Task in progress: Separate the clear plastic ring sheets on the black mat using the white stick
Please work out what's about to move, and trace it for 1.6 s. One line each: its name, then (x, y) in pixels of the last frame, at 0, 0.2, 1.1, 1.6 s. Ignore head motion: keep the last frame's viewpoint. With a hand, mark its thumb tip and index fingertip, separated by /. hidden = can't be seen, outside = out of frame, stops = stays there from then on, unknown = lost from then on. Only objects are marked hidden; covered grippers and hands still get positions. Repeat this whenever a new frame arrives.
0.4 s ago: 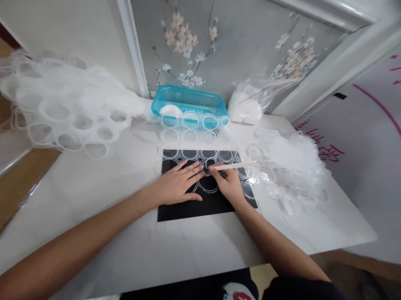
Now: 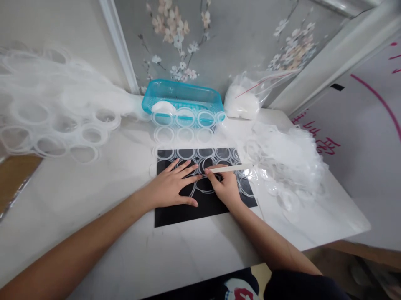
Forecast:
white stick tool: (229, 168) (228, 169) (238, 176) (237, 201)
clear plastic ring sheet: (193, 155) (193, 155) (193, 158) (204, 158)
right hand: (207, 170)/(204, 172) (207, 170)/(205, 172) (231, 169)/(227, 170) (224, 184)/(217, 183)

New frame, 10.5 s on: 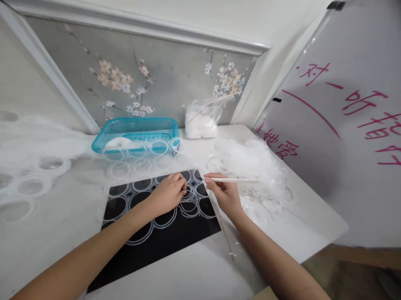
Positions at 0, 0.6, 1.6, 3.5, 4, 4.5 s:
white stick tool: (231, 180) (228, 178) (221, 180) hidden hidden hidden
clear plastic ring sheet: (155, 185) (155, 183) (153, 184) (163, 197) (157, 197) (157, 197)
left hand: (184, 191)/(186, 190) (184, 188)/(184, 188) (185, 186)/(185, 189) (182, 264)/(184, 233) (170, 273)/(183, 240) (171, 270)/(180, 242)

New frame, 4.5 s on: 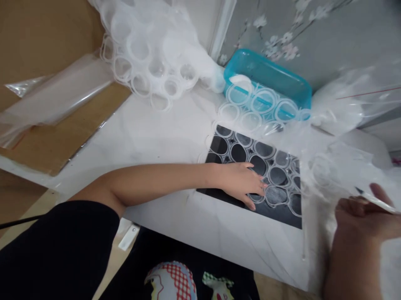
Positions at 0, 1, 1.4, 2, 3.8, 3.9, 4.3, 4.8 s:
white stick tool: hidden (327, 175) (320, 172) (311, 176) (350, 199) (343, 198) (291, 182) (294, 187)
clear plastic ring sheet: (260, 148) (257, 139) (261, 135) (261, 135) (278, 133) (279, 133) (260, 135) (258, 136)
left hand: (254, 209)/(263, 197) (269, 204)/(273, 186) (276, 199)/(279, 179) (267, 216)/(276, 184) (301, 173)/(284, 177) (308, 170)/(290, 177) (303, 155)/(290, 150) (296, 150)/(280, 138)

